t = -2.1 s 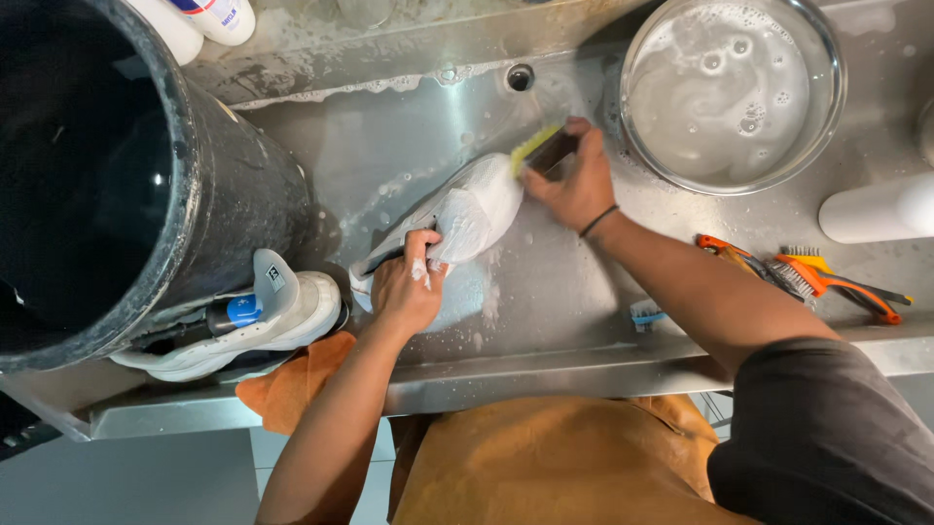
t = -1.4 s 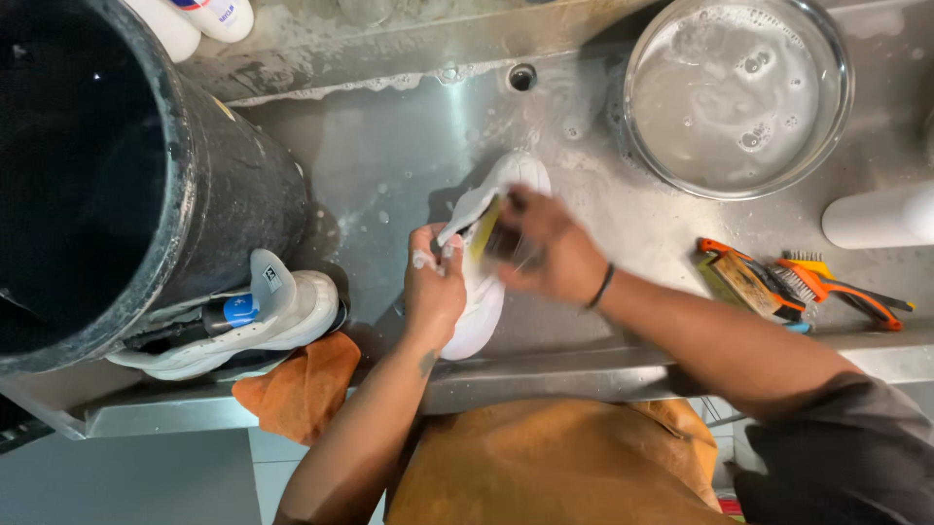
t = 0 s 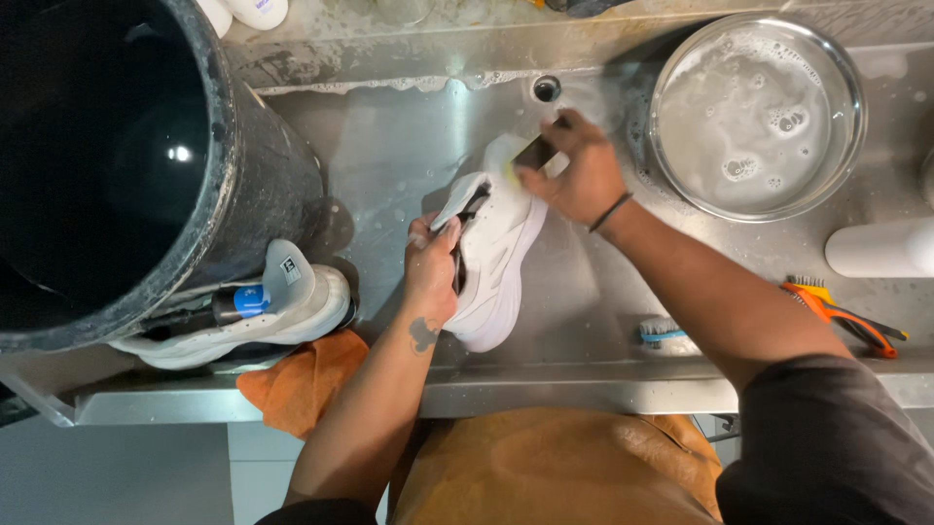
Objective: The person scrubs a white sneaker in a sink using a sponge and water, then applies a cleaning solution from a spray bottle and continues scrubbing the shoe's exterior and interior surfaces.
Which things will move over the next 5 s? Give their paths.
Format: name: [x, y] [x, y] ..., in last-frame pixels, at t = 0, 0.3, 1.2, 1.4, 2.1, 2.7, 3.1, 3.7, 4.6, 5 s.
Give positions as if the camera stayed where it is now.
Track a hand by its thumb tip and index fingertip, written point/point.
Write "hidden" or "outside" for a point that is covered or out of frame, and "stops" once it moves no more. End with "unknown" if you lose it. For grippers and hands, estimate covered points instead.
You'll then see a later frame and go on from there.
white sneaker: [492, 251] [486, 246] [480, 244] [483, 242] [484, 237] [480, 240] [482, 241] [484, 225] stops
dark block brush with yellow bristles: [534, 153] [524, 162] [504, 228] [525, 170] [485, 237] [488, 227] [502, 235] [496, 258] [490, 241] [575, 160]
left hand: [450, 227]/[447, 225] [448, 221]/[439, 221] [445, 215]/[436, 216] [445, 213]/[436, 215] [440, 216]/[438, 216] [464, 204]/[427, 200] [466, 210]/[430, 191] [467, 206]/[437, 190] [466, 211]/[444, 195] [449, 210]/[440, 193]
right hand: [497, 209]/[511, 157] [514, 201]/[529, 149] [504, 256]/[507, 210] [512, 242]/[515, 198] [480, 269]/[482, 225] [485, 267]/[481, 221] [501, 292]/[494, 244] [508, 277]/[500, 232] [499, 268]/[491, 225] [568, 220]/[571, 179]

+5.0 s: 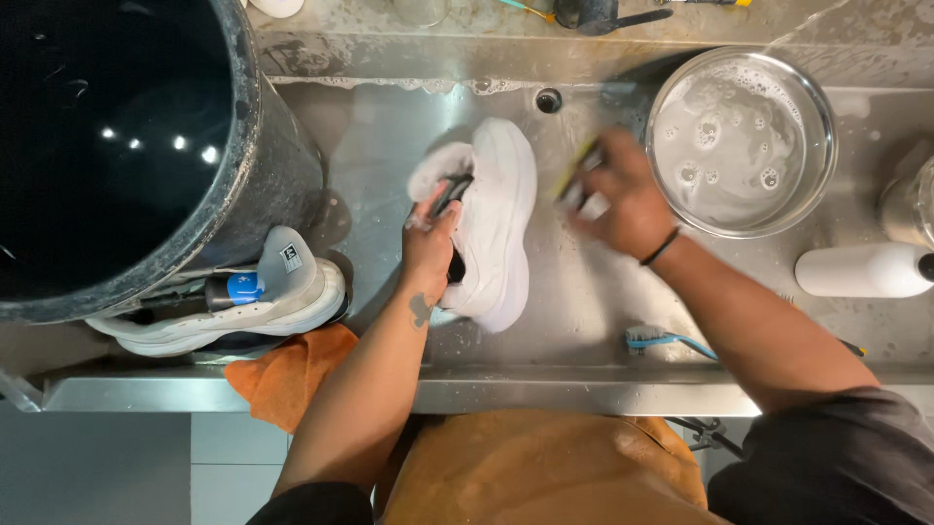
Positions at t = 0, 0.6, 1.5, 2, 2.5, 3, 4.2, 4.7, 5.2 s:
white sneaker: [486, 230] [530, 210] [471, 236] [468, 238] [467, 228] [468, 232] [469, 246] [485, 230] [500, 224]
dark block brush with yellow bristles: [581, 172] [747, 155] [543, 164] [504, 215] [523, 172] [554, 145] [476, 178] [581, 159] [722, 148]
left hand: [455, 212]/[446, 195] [498, 235]/[503, 165] [458, 293]/[456, 218] [455, 287]/[452, 214] [451, 284]/[447, 212] [456, 287]/[452, 212] [469, 287]/[437, 214] [470, 290]/[444, 221] [551, 234]/[532, 149]
right hand: [570, 229]/[577, 190] [714, 177]/[757, 150] [526, 203]/[550, 151] [499, 242]/[504, 200] [517, 199]/[530, 157] [530, 184]/[549, 144] [483, 197]/[487, 150] [554, 209]/[565, 169] [684, 177]/[721, 143]

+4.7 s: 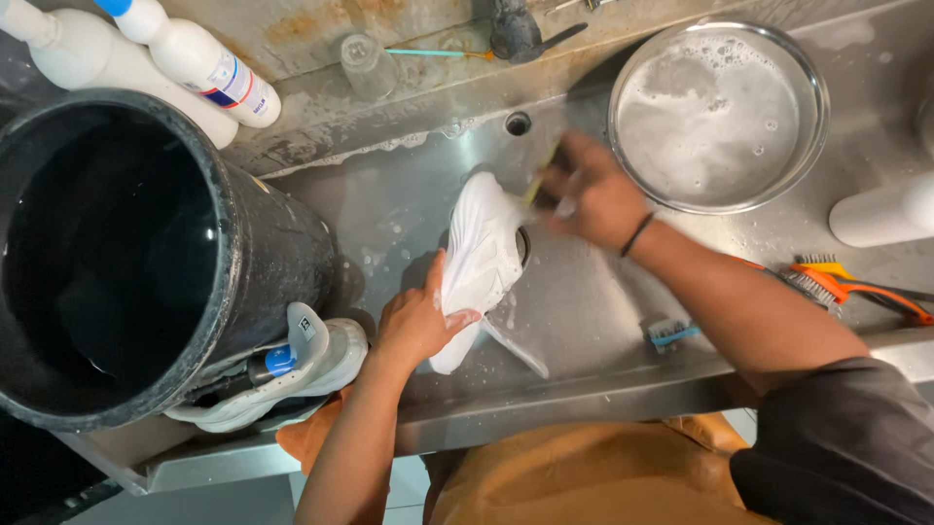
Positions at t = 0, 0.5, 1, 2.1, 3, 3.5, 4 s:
white sneaker: [479, 265] [493, 256] [492, 219] [495, 244] [461, 251] [470, 242] [466, 239]
dark block brush with yellow bristles: [550, 178] [696, 127] [577, 184] [560, 227] [621, 164] [540, 205] [528, 218]
left hand: [475, 325]/[441, 265] [545, 253]/[506, 179] [508, 239]/[496, 178] [503, 240]/[496, 212] [495, 272]/[446, 216] [479, 239]/[495, 218] [483, 245]/[498, 221]
right hand: [538, 231]/[537, 191] [665, 166]/[695, 123] [562, 239]/[574, 190] [550, 277]/[559, 226] [604, 195]/[622, 149] [530, 261]/[539, 206] [520, 263]/[524, 206]

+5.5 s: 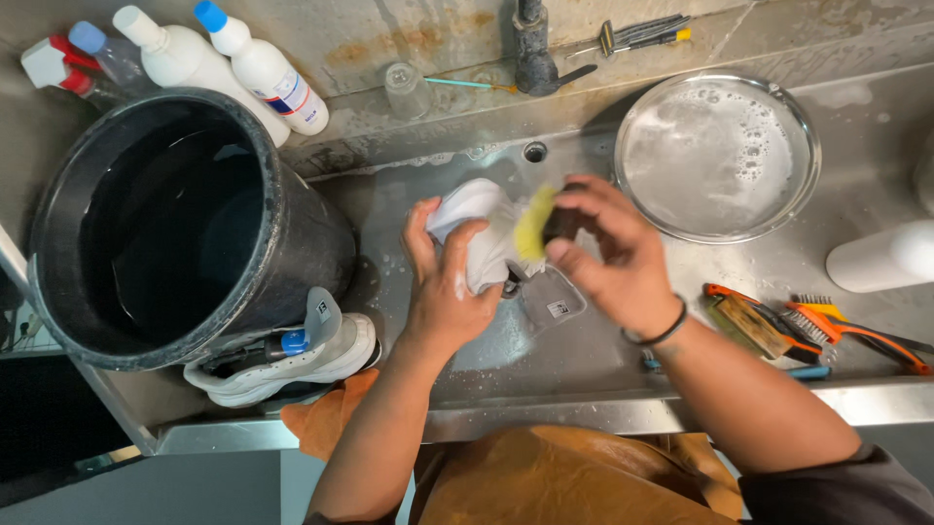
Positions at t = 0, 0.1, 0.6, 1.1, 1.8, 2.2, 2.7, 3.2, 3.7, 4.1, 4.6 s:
white sneaker: [485, 241] [478, 245] [486, 258] [513, 254] [477, 261] [502, 270] [512, 258] [511, 249] [519, 243] [516, 250] [515, 250]
dark block brush with yellow bristles: [552, 220] [508, 266] [549, 230] [575, 222] [650, 161] [627, 181] [541, 219] [520, 257] [506, 310] [545, 209] [521, 264]
left hand: [499, 280]/[483, 241] [504, 290]/[487, 238] [504, 302]/[478, 236] [508, 296]/[487, 236] [457, 327]/[408, 259] [468, 312]/[442, 277] [487, 301]/[479, 281] [492, 300]/[481, 278] stops
right hand: [551, 256]/[561, 212] [512, 288]/[523, 236] [536, 263]/[551, 230] [550, 249]/[565, 216] [629, 192]/[653, 158] [606, 223]/[625, 178] [526, 285]/[528, 233] [521, 300]/[521, 253] [507, 336]/[502, 287] [532, 289]/[530, 240] [518, 305]/[519, 261]

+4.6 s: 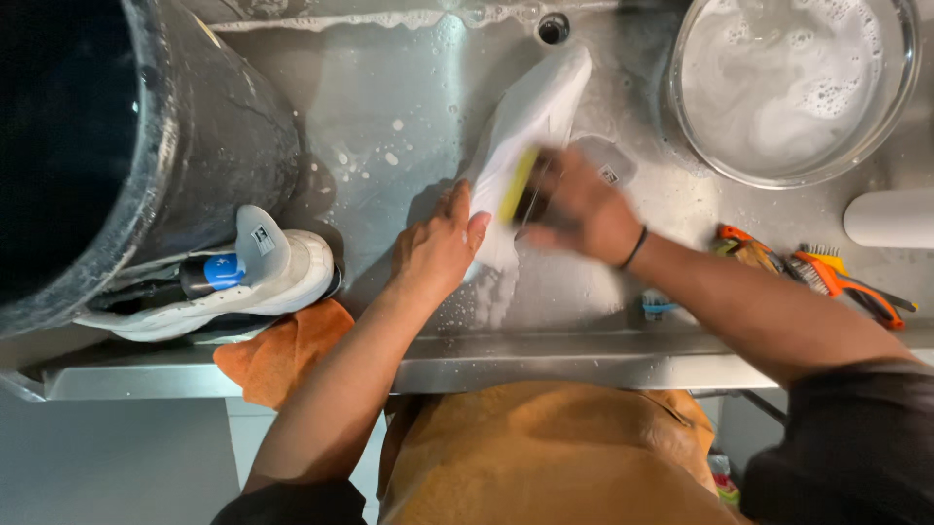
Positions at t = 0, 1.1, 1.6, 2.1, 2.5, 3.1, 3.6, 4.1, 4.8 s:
white sneaker: [514, 160] [515, 167] [483, 201] [469, 217] [477, 205] [465, 212] [470, 208] [475, 199] [469, 204]
dark block brush with yellow bristles: [530, 185] [511, 259] [783, 46] [496, 183] [536, 117] [493, 193] [527, 123] [558, 86] [496, 229]
left hand: [486, 225]/[463, 192] [475, 227]/[452, 185] [464, 203]/[449, 166] [465, 190]/[461, 168] [466, 189]/[461, 165] [462, 189]/[457, 167] [456, 179]/[455, 158] stops
right hand: [520, 237]/[528, 182] [528, 301]/[513, 254] [735, 93]/[793, 40] [492, 228]/[500, 173] [512, 187]/[532, 127] [489, 211]/[501, 145] [506, 179]/[526, 121] [504, 168]/[524, 109] [493, 249]/[491, 195]

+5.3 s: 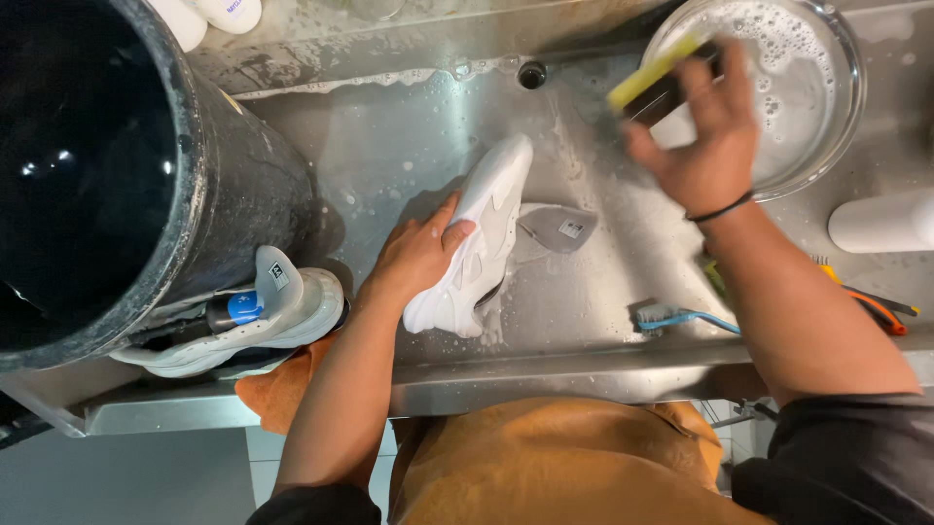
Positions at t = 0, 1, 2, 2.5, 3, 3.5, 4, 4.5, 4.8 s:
white sneaker: [474, 245] [465, 247] [473, 235] [472, 233] [443, 239] [457, 248] [461, 238] [463, 231] [456, 246]
dark block brush with yellow bristles: [665, 80] [497, 220] [517, 147] [545, 110] [729, 79] [537, 134] [704, 92] [661, 121] [525, 230]
left hand: [463, 232]/[453, 206] [465, 193]/[463, 183] [470, 191]/[466, 177] [460, 190]/[461, 175] [430, 183]/[437, 188] [446, 188]/[442, 190] [485, 193]/[478, 204] [519, 246]/[530, 184] [438, 264]/[471, 244]
right hand: [620, 168]/[643, 117] [496, 254]/[487, 209] [503, 204]/[517, 150] [507, 171]/[527, 119] [689, 99]/[741, 69] [513, 174]/[538, 128] [667, 137]/[703, 89] [653, 158]/[679, 123] [520, 246]/[526, 210]

